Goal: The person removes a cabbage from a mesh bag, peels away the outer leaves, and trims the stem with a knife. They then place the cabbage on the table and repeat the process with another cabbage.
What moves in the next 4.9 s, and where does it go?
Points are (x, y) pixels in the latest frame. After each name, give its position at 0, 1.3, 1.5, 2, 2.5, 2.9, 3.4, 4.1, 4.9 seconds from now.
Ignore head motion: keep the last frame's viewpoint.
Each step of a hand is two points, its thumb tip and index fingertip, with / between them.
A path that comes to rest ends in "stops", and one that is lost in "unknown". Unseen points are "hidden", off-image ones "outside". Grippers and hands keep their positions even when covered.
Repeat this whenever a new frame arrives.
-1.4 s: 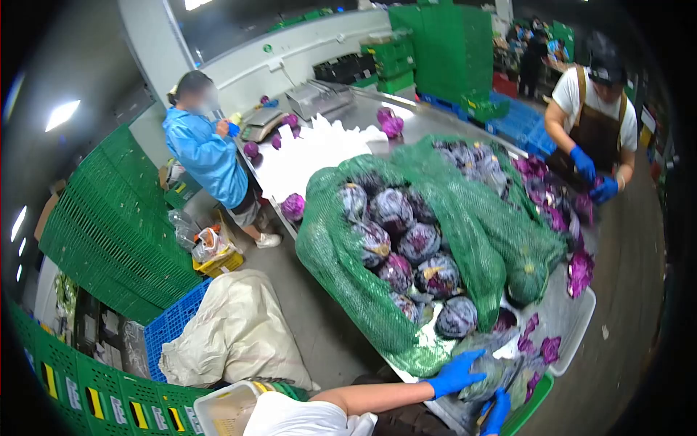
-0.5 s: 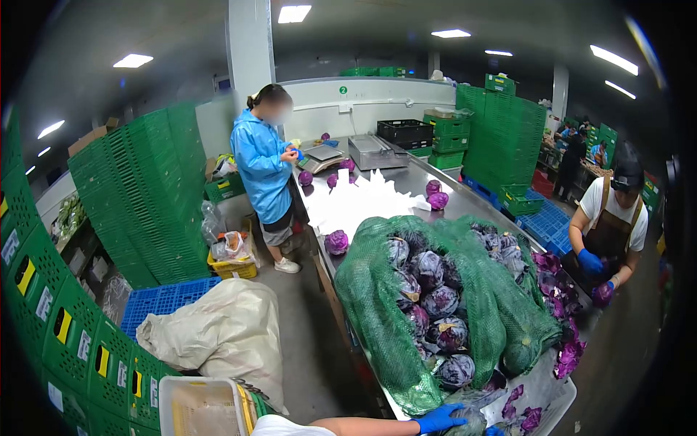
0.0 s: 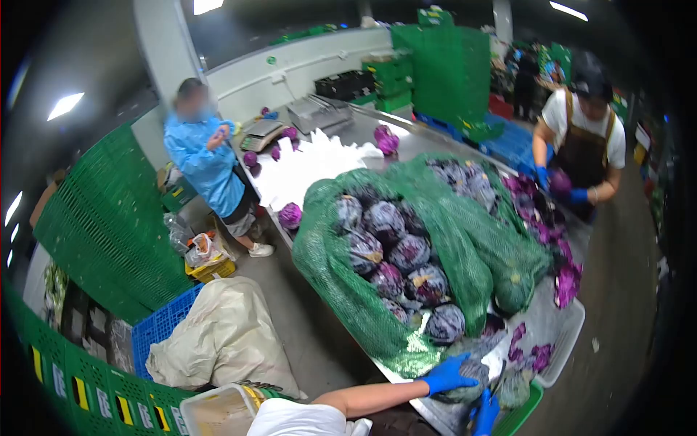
large red cabbage: (468, 380) (472, 380) (473, 380) (471, 381) (471, 393) (468, 390) (467, 386) (489, 386) (478, 384)
small knife: (475, 409) (469, 405) (472, 401) (470, 401) (474, 407) (474, 409) (470, 399) (498, 401) (509, 407)
yellow-green cabbage leaf: (513, 387) (513, 387) (513, 387) (513, 387) (513, 387) (513, 387) (513, 387) (513, 387) (528, 376)
left hand: (475, 382)/(467, 352) (462, 391)/(476, 356) (466, 390)/(477, 355) (464, 391)/(475, 356) (455, 411)/(478, 372) (452, 406)/(477, 369) (452, 401)/(471, 361) (487, 392)/(501, 366) (470, 394)/(487, 367)
right hand: (489, 391)/(482, 397) (467, 406)/(468, 410) (469, 403)/(471, 407) (468, 402)/(470, 405) (467, 413)/(464, 418) (465, 417)/(465, 418) (467, 404)/(467, 403) (487, 405)/(512, 389) (501, 404)/(505, 404)

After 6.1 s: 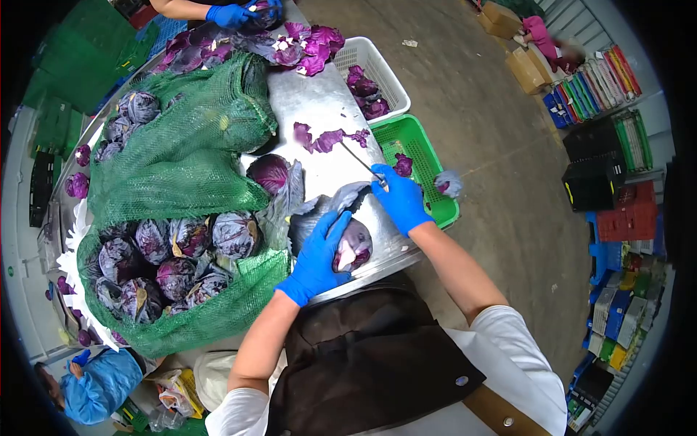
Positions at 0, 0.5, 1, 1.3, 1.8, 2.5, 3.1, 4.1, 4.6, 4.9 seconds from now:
large red cabbage: (342, 244) (344, 221) (340, 232) (336, 222) (350, 223) (338, 222) (337, 215) (332, 217) (344, 205) (344, 207)
small knife: (368, 168) (351, 217) (399, 175) (356, 206) (359, 205) (362, 203) (347, 196) (376, 172) (355, 209) (344, 187)
grey-purple cabbage leaf: (351, 196) (376, 136) (376, 136) (376, 136) (376, 136) (376, 136) (376, 136) hidden hidden hidden
dark purple cabbage leaf: hidden hidden (381, 188) (395, 180) (395, 180) hidden hidden hidden hidden hidden
left hand: (350, 271)/(347, 214) (369, 241)/(326, 195) (352, 253)/(321, 204) (359, 237)/(309, 198) (369, 241)/(333, 201) (346, 251)/(302, 216) (358, 232)/(314, 192) (347, 237)/(300, 201) (360, 220)/(323, 182) (361, 217)/(323, 183)
right hand: (369, 188)/(373, 174) (358, 220)/(367, 212) (387, 182)/(394, 160) (358, 223)/(369, 188) (364, 197)/(374, 192) (354, 212)/(362, 199) (348, 217)/(359, 192) (365, 181)/(381, 164) (364, 217)/(369, 187) (360, 196)/(360, 180)

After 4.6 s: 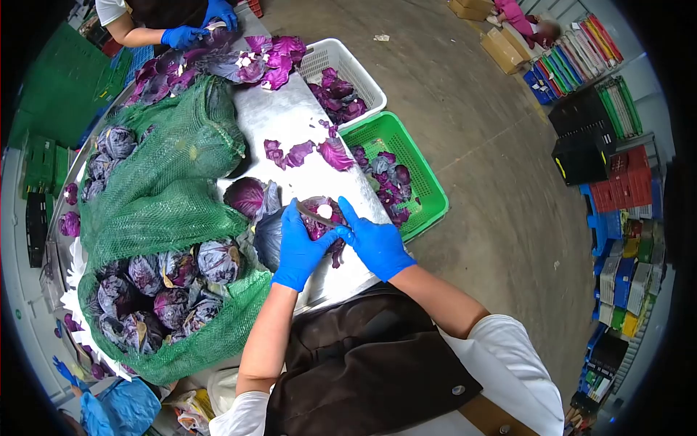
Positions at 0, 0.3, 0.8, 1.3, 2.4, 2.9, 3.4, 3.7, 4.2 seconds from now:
large red cabbage: (319, 221) (320, 223) (317, 247) (317, 239) (322, 247) (321, 253) (321, 250) (318, 256) (321, 235)
small knife: (330, 225) (316, 203) (364, 175) (330, 239) (344, 224) (325, 218) (317, 210) (367, 175) (350, 222)
crinkled purple cabbage leaf: hidden hidden hidden hidden hidden hidden hidden (362, 254) (345, 232)
left hand: (337, 234)/(296, 200) (338, 231)/(296, 201) (335, 268)/(291, 232) (337, 257)/(292, 228) (339, 268)/(293, 236) (331, 277)/(292, 239) (334, 260)/(293, 230) (328, 281)/(306, 230) (342, 248)/(290, 219)
right hand: (339, 232)/(342, 199) (333, 210)/(332, 193) (351, 186)/(366, 172) (340, 249)/(343, 220) (348, 232)/(349, 226) (322, 238)/(326, 214) (322, 218)/(330, 211) (361, 189)/(368, 166) (339, 228)/(347, 209)

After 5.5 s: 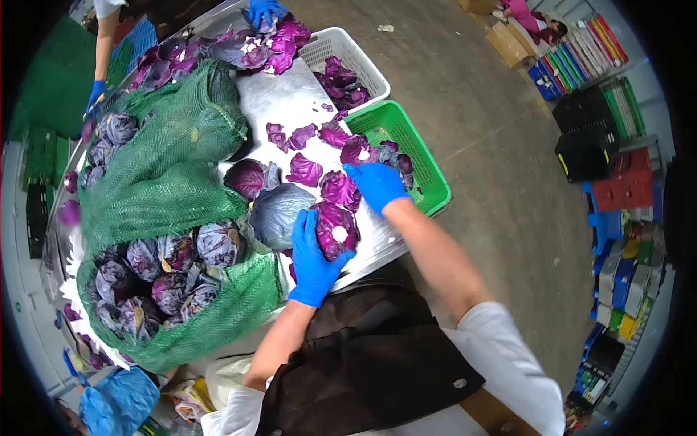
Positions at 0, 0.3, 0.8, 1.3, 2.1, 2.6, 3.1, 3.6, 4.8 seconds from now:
large red cabbage: (330, 231) (327, 237) (328, 230) (318, 240) (305, 250) (290, 243) (292, 244) (306, 244) (316, 246)
small knife: hidden (358, 166) (354, 220) (337, 208) (320, 203) (300, 248) (338, 202) (329, 197) (341, 223)
left hand: (350, 250)/(308, 211) (342, 261)/(299, 221) (355, 246)/(302, 210) (337, 257)/(287, 226) (316, 263)/(276, 232) (273, 250)/(279, 230) (305, 250)/(288, 220) (265, 239)/(285, 225) (293, 238)/(294, 228)
right hand: (341, 172)/(353, 182) (344, 180)/(353, 176) (344, 236)/(351, 226) (329, 223)/(338, 201) (334, 209)/(335, 207) (306, 265)/(293, 233) (322, 226)/(315, 181) (319, 215)/(312, 197) (348, 235)/(335, 213)

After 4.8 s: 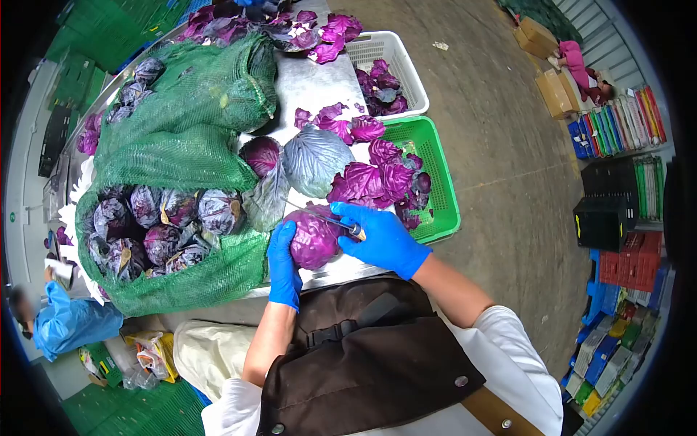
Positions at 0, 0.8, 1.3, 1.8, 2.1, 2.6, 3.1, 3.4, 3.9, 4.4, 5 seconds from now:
large red cabbage: (310, 239) (306, 242) (297, 251) (285, 254) (278, 258) (173, 282) (82, 284) (71, 248) (61, 191) stops
small knife: (339, 223) (323, 236) (337, 213) (290, 215) (298, 211) (348, 189) (314, 188) (301, 176) (237, 215) (238, 206) (357, 223)
small red cabbage: (221, 211) (221, 211) (221, 211) (221, 211) (221, 211) (221, 211) (221, 211) (221, 211) (221, 211) (221, 208) (241, 199)
large blue-grey cabbage leaf: (317, 161) (317, 161) (317, 161) (317, 161) (317, 161) (351, 137) (376, 131) stops
left hand: (290, 224)/(295, 215) (284, 231)/(288, 222) (252, 238)/(286, 224) (241, 241)/(273, 225) (230, 249)/(259, 231) (115, 303)/(137, 259) (72, 303)/(72, 288) (63, 290)/(63, 279) (107, 269)/(106, 247) (220, 229)/(191, 209) (239, 217)/(224, 182)
right hand: (343, 237)/(336, 212) (337, 245)/(333, 227) (318, 231)/(323, 197) (284, 239)/(286, 221) (273, 242)/(277, 232) (340, 199)/(342, 184) (313, 197)/(315, 184) (297, 197)/(298, 182) (227, 222)/(228, 210) (230, 218)/(231, 194) (350, 210)/(350, 202)

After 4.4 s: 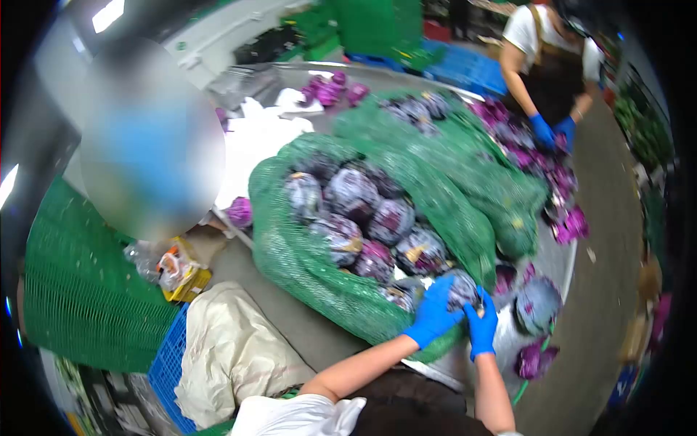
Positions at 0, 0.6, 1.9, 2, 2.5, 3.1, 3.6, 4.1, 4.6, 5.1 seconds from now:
small knife: (478, 304) (507, 365) (506, 359) (510, 356) (511, 353) (507, 346) (518, 353) (531, 345) (521, 358) (534, 339)
small red cabbage: (457, 290) (468, 295) (496, 338) (497, 336) (500, 338) (502, 341) (491, 345) (491, 353) (505, 351) (504, 348)
pointed grey cabbage leaf: hidden hidden (533, 322) (533, 320) (537, 314) (540, 326) (540, 337) stops
left hand: (460, 310)/(451, 276) (463, 308)/(481, 279) (501, 359)/(505, 314) (502, 357)/(506, 312) (504, 357)/(513, 313) (504, 361)/(520, 318) (496, 362)/(506, 323) (483, 371)/(506, 337) (514, 367)/(524, 324) (504, 369)/(512, 325)
right hand: (465, 307)/(478, 290) (513, 355)/(514, 349) (504, 366)/(508, 360) (505, 366)/(508, 362) (508, 362)/(511, 362) (503, 356)/(509, 343) (518, 360)/(534, 349) (525, 345)/(532, 332) (515, 356)/(521, 354) (533, 337)/(533, 336)

